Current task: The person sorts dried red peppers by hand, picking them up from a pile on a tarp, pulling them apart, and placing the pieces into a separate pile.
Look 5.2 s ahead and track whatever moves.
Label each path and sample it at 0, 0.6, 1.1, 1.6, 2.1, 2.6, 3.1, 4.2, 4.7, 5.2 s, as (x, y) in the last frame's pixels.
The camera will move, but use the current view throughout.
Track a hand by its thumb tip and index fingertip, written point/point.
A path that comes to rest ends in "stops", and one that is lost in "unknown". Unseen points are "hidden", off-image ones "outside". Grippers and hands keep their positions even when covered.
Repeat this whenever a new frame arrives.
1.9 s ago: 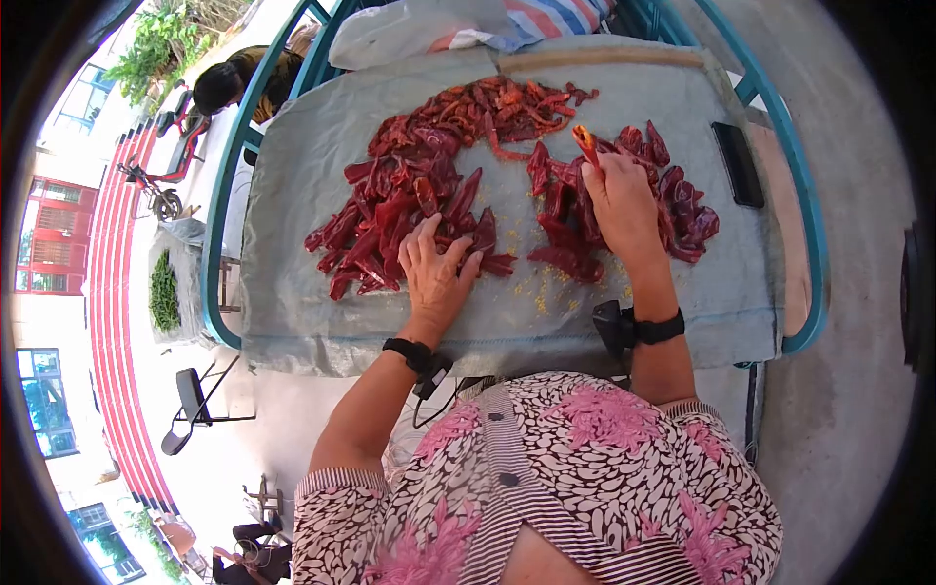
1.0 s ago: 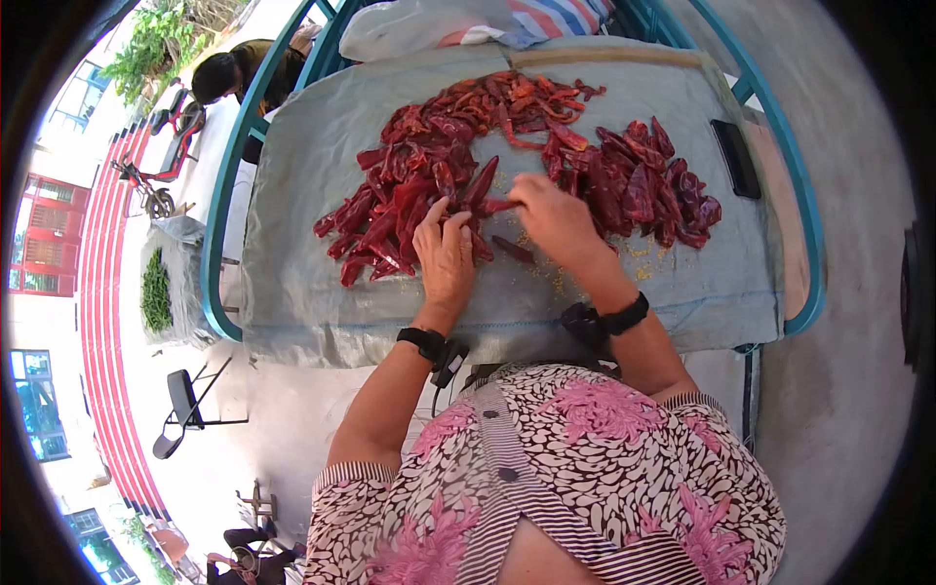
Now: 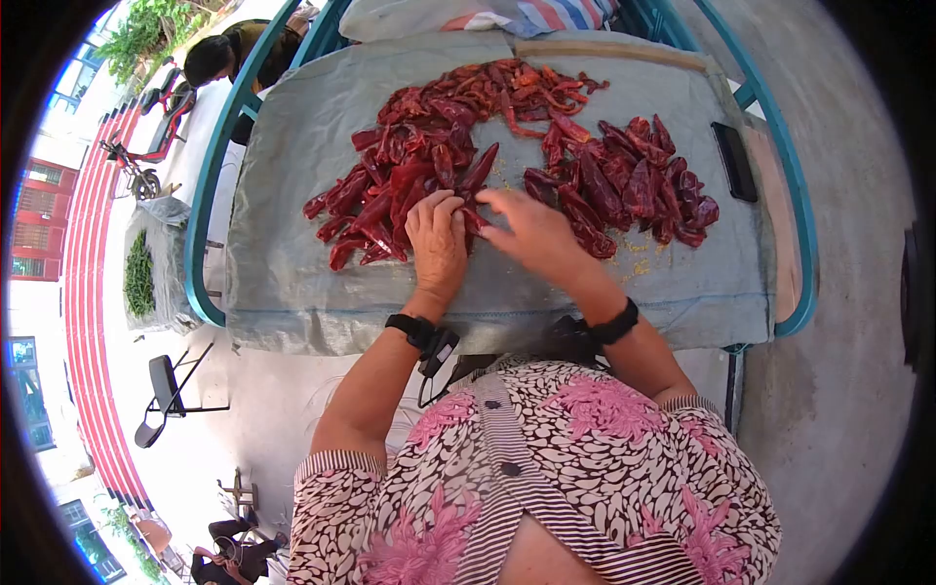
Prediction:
glossy dried red pepper: (474, 219) (545, 176) (544, 185) hidden hidden hidden hidden hidden hidden hidden
wide flat dark red pepper: hidden (470, 213) (484, 217) (510, 220) (548, 211) (585, 163) hidden hidden hidden hidden
pointed dried red pepper: (478, 168) (478, 168) (478, 168) (478, 168) (478, 168) (478, 168) (494, 178) (502, 171) hidden hidden
slim curved red pepper: hidden hidden hidden hidden hidden hidden hidden hidden (483, 199) (518, 180)
left hand: (458, 214)/(457, 196) (475, 226)/(461, 198) (482, 239)/(479, 209) (500, 248)/(488, 212) (468, 208)/(468, 182) (485, 190)/(474, 181) (480, 209)/(479, 183) (482, 197)/(489, 184) (475, 216)/(469, 198) (413, 170)/(403, 147)
right hand: (490, 229)/(484, 196) (556, 197)/(560, 163) (481, 231)/(477, 203) (527, 194)/(523, 189) (583, 185)/(577, 177) (616, 159)/(613, 145) (547, 193)/(544, 162) (520, 178)/(520, 146) (536, 175)/(546, 144) (537, 184)/(538, 161)

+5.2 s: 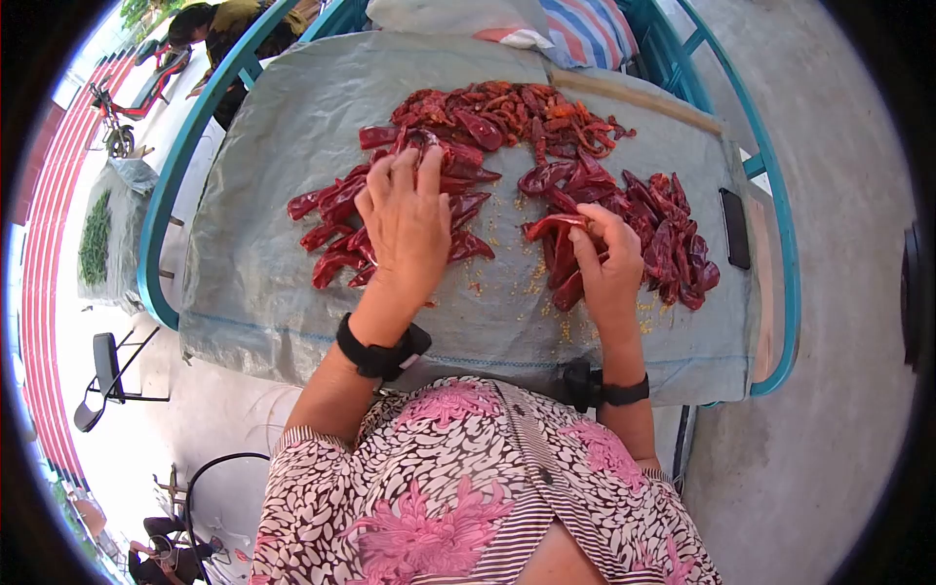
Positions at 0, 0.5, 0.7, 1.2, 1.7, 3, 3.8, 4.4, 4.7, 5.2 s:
long dried red pepper: hidden (520, 223) (514, 240) (545, 212) (549, 210) hidden hidden hidden hidden hidden
shiny dark red pepper: hidden hidden hidden (472, 268) (472, 268) (495, 271) (517, 266) hidden hidden hidden
broad dried red pepper: hidden hidden hidden hidden hidden (410, 235) (416, 247) (506, 262) (523, 252) (506, 259)
long bright red pepper: hidden hidden hidden hidden hidden (426, 205) (426, 205) (426, 205) (432, 206) (495, 278)
left hand: (440, 188)/(437, 159) (484, 226)/(488, 214) (489, 246)/(491, 226) (440, 207)/(440, 191) (464, 247)/(458, 219) (476, 284)/(495, 251) (412, 258)/(406, 202) (475, 277)/(483, 250) (428, 247)/(425, 216) (478, 287)/(487, 269)
right hand: (575, 233)/(583, 208) (541, 240)/(552, 201) (541, 243)/(538, 225) (567, 242)/(572, 214) (569, 238)/(581, 213) (503, 287)/(510, 243) (543, 255)/(548, 237) (525, 278)/(530, 257) (561, 251)/(575, 228) (521, 279)/(518, 260)

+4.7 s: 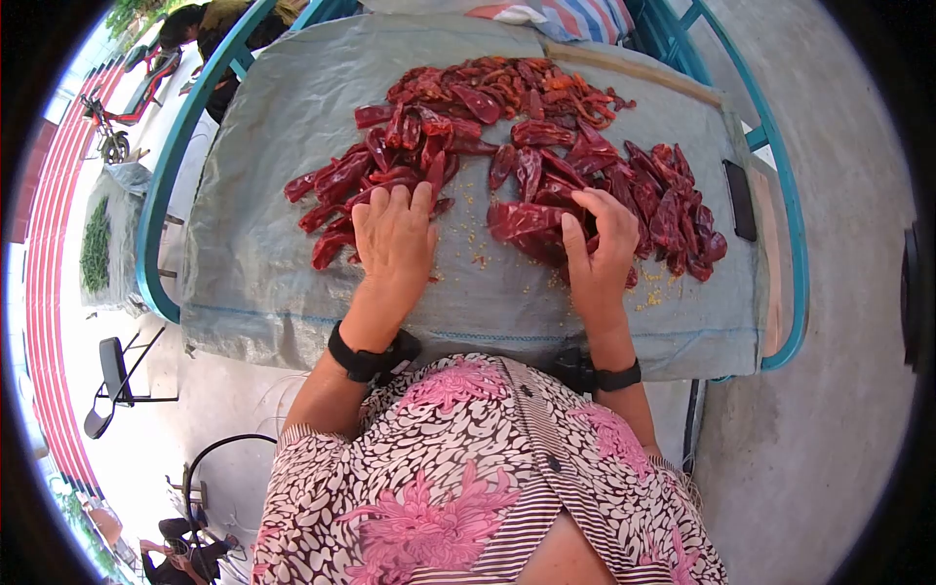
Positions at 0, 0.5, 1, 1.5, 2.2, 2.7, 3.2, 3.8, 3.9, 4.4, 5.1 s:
long bright red pepper: (431, 178) (500, 248) (508, 269) stops
plump dried red pepper: (389, 192) (389, 192) (389, 192) (432, 214) (498, 251) (524, 223) (536, 211) hidden hidden hidden hidden
tapered dried red pepper: (375, 230) (375, 230) (375, 230) (375, 230) (375, 230) (375, 223) (375, 220) (511, 213) (510, 212) hidden hidden
wrinkled dried red pepper: hidden hidden hidden hidden (386, 251) (386, 251) (386, 251) (394, 249) (395, 249) (480, 230) (491, 205)
pointed dark red pepper: hidden hidden hidden hidden hidden hidden hidden hidden hidden (460, 300) (455, 274)
left hand: (429, 221)/(425, 189) (483, 259)/(491, 240) (443, 228)/(451, 204) (459, 234)/(458, 209) (498, 266)/(511, 232) (386, 228)/(365, 195) (387, 226)/(374, 195) (411, 234)/(406, 212) (398, 254)/(391, 228) (497, 253)/(491, 214) (468, 239)/(473, 228)
right hand: (566, 220)/(579, 195) (526, 250)/(522, 230) (533, 258)/(538, 235) (525, 251)/(530, 233) (503, 260)/(496, 214) (541, 226)/(555, 194) (555, 218)/(570, 192) (525, 235)/(530, 206) (522, 232)/(531, 203) (508, 247)/(508, 215) (519, 235)/(520, 201)

